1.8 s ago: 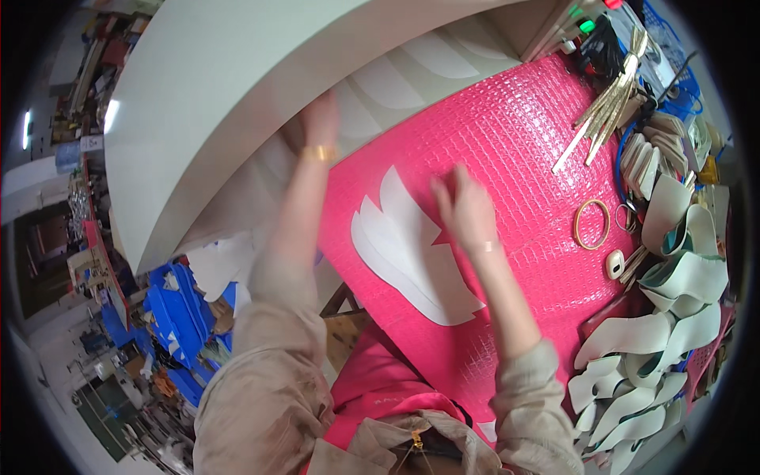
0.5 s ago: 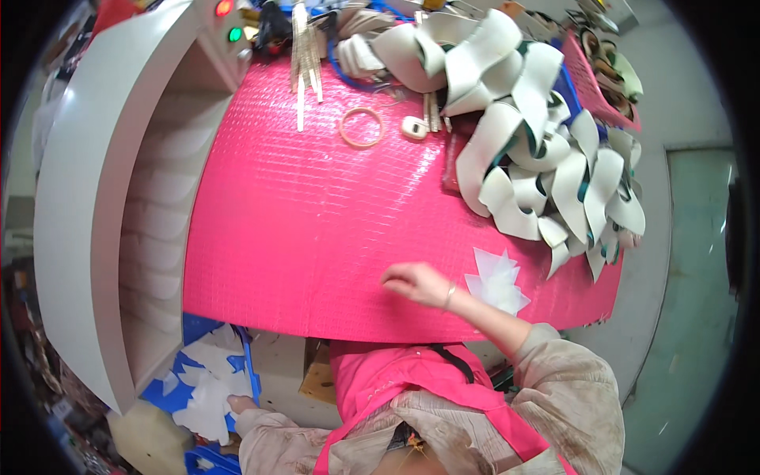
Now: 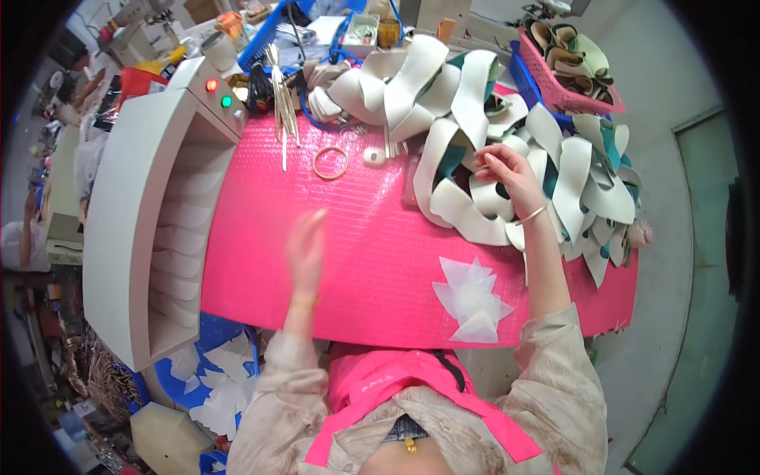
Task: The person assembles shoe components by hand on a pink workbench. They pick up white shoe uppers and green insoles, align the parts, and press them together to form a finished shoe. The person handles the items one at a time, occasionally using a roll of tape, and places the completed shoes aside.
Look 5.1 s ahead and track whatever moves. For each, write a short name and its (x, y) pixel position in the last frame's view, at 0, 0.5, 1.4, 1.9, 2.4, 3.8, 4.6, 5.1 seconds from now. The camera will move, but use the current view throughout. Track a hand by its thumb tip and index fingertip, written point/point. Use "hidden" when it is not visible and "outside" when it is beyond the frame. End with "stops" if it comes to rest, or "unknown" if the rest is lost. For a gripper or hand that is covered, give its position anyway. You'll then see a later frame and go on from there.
mint green shoe upper with white backing and teal lining: (473, 95) (489, 94) (528, 139) (550, 103) (526, 181) (375, 256) (364, 281) (373, 300)
left hand: (320, 230)/(324, 214) (472, 99)/(468, 65) (486, 116)/(476, 65) (457, 150)/(465, 120) (494, 134)/(516, 123) (304, 338)/(299, 325) (284, 318)/(295, 317) (356, 288)/(358, 268)
right hand: (488, 155)/(479, 155) (491, 77)/(500, 78) (560, 151)/(550, 140) (594, 106)/(579, 91) (565, 240)/(560, 233) (386, 314)/(378, 317) (402, 328)/(376, 320) (386, 289)/(385, 276)

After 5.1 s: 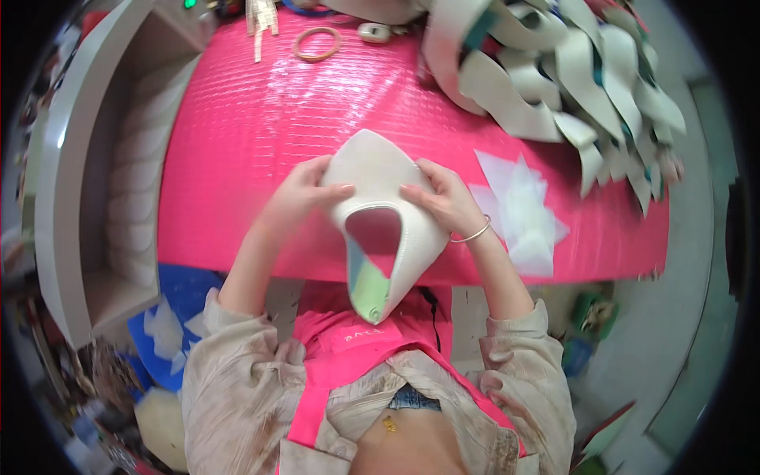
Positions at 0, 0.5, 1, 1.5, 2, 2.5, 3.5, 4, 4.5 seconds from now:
mint green shoe upper with white backing and teal lining: (382, 208) (383, 210) (383, 210) (383, 210) (363, 210) (357, 262) (360, 261) (362, 262) (366, 257)
translucent triangular toe stiffener: (532, 255) (529, 249) (534, 263) (459, 324) (407, 170) (344, 222) (345, 223) (348, 222) (352, 221)
left hand: (356, 188)/(356, 163) (379, 130)/(389, 91) (538, 218)/(560, 199) (451, 312)/(479, 268) (339, 196)/(313, 142) (315, 223)/(318, 217) (313, 220)/(321, 231) (322, 232)/(307, 222) (320, 270)/(327, 246)
right hand: (401, 190)/(397, 174) (545, 244)/(562, 236) (556, 280)/(560, 275) (506, 320)/(501, 312) (415, 169)/(390, 167) (365, 206)/(366, 217) (362, 209)/(365, 217) (363, 207)/(367, 216) (379, 216)/(396, 211)

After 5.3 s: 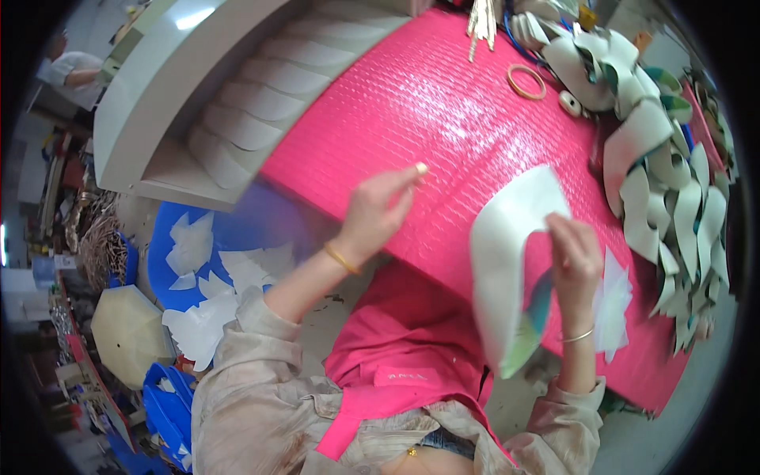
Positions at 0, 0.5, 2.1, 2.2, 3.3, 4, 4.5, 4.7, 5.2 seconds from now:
mint green shoe upper with white backing and teal lining: (511, 255) (506, 169) (506, 169) (506, 169) (564, 178) (564, 209) (581, 164) (558, 194) (538, 203)
translucent triangular toe stiffener: (530, 195) (518, 132) (518, 132) (518, 132) hidden hidden hidden hidden hidden
white curved heel stiffener: (354, 19) (347, 9) (620, 301) (619, 307) (660, 314) (663, 264) (631, 277) (621, 337) (572, 299)
left hand: (414, 185)/(428, 160) (381, 19)/(382, 13) (527, 127)/(525, 86) (505, 169)/(510, 129) (613, 250)/(598, 255) (660, 153)/(645, 184) (572, 249)/(586, 239) (538, 273)/(548, 263) (513, 297)/(516, 282)
right hand: (551, 230)/(548, 217) (563, 218)/(565, 196) (611, 252)/(599, 216) (622, 277)/(607, 246) (616, 251)/(652, 226) (586, 239)/(618, 226) (618, 224)/(619, 217) (605, 310)/(619, 295) (567, 226)/(571, 221)

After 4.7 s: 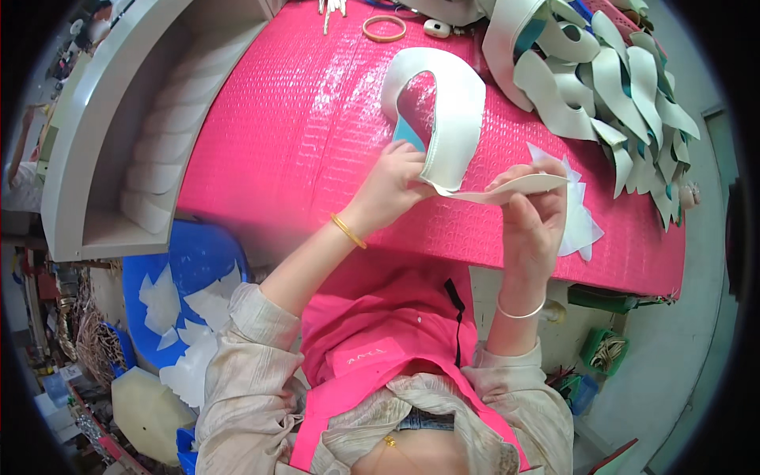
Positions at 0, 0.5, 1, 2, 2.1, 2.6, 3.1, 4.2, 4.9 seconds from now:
mint green shoe upper with white backing and teal lining: (444, 113) (421, 131) (434, 136) (428, 109) (426, 106) (430, 107) (427, 105) (392, 97) (456, 62)
white curved heel stiffener: (501, 190) (437, 181) (431, 200) (427, 128) (423, 127) (450, 141) (430, 129) hidden hidden
left hand: (440, 192)/(445, 177) (417, 224)/(418, 209) (425, 196)/(418, 155) (386, 83)/(408, 103) (385, 84)/(407, 105) (461, 193)/(462, 178) (417, 154)/(423, 141) (280, 60)/(347, 36) outside
right hand: (515, 190)/(528, 167) (445, 132)/(450, 125) (443, 158)/(444, 144) (435, 143)/(420, 148) (428, 148)/(417, 154) (484, 117)/(454, 133) (434, 155)/(426, 135) (451, 109)/(448, 101) (556, 40)/(522, 27)

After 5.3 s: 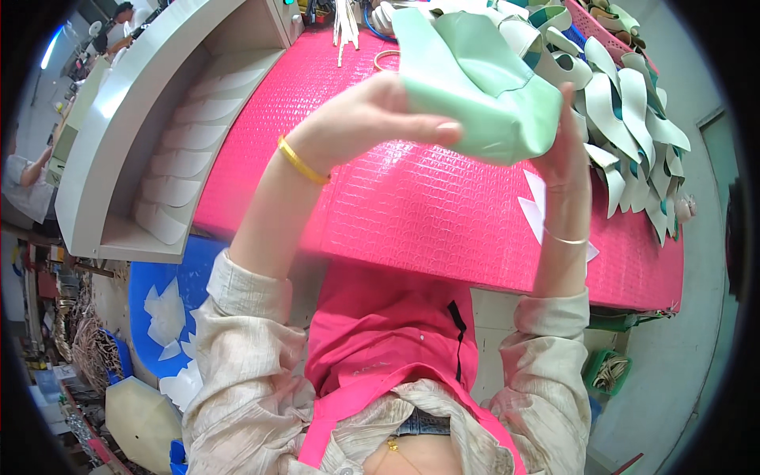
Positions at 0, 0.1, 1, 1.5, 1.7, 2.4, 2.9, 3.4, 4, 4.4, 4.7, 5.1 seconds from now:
mint green shoe upper with white backing and teal lining: (477, 93) (451, 102) (426, 159) (419, 193) (407, 195) (417, 192) (418, 189) (401, 189) (396, 190) (398, 194) (401, 191) (405, 188)
left hand: (456, 133)/(469, 109) (422, 166)/(440, 138) (426, 216)/(421, 176) (392, 207)/(397, 190) (377, 253)/(342, 213) (433, 219)/(433, 210) (422, 229)/(420, 223) (428, 213)/(414, 213) (426, 209)/(421, 191) (438, 240)/(441, 220) (444, 241)/(448, 220) (456, 236)/(460, 216)
right hand: (573, 83)/(512, 74) (563, 93)/(513, 119) (459, 92)/(450, 105) (441, 177)/(459, 176) (470, 210)/(470, 194) (485, 211)/(480, 206) (467, 220)/(461, 210) (450, 211)/(456, 197) (450, 209)/(451, 196) (451, 202)/(446, 193) (460, 201)/(455, 193) (470, 197)/(463, 191)

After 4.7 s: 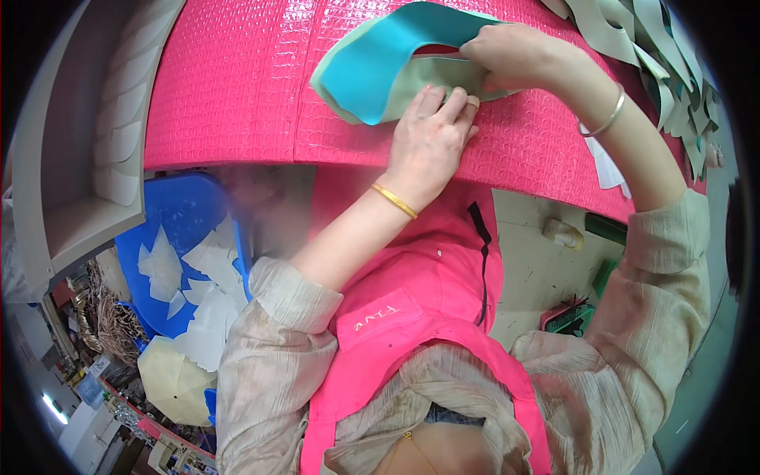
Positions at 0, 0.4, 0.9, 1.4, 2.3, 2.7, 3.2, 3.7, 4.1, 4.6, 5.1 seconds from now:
mint green shoe upper with white backing and teal lining: (404, 64) (410, 60) (413, 60) (417, 53) (537, 48) (525, 54) (570, 54) (499, 69) (496, 69) (520, 70) (524, 70)
left hand: (471, 131)/(476, 103) (487, 125)/(492, 99) (496, 121)/(499, 101) (504, 123)/(509, 98) (486, 133)/(490, 119) (503, 132)/(510, 109) (507, 126)/(504, 121) (454, 157)/(465, 130) (468, 162)/(482, 129) (492, 164)/(503, 132) (515, 165)/(523, 130)
right hand: (489, 78)/(481, 68) (502, 74)/(492, 66) (506, 86)/(498, 74) (514, 77)/(506, 65) (527, 94)/(523, 81) (528, 88)/(523, 74) (572, 110)/(564, 88) (483, 106)/(480, 83) (488, 103)/(490, 91) (528, 114)/(516, 93) (537, 109)/(527, 87)

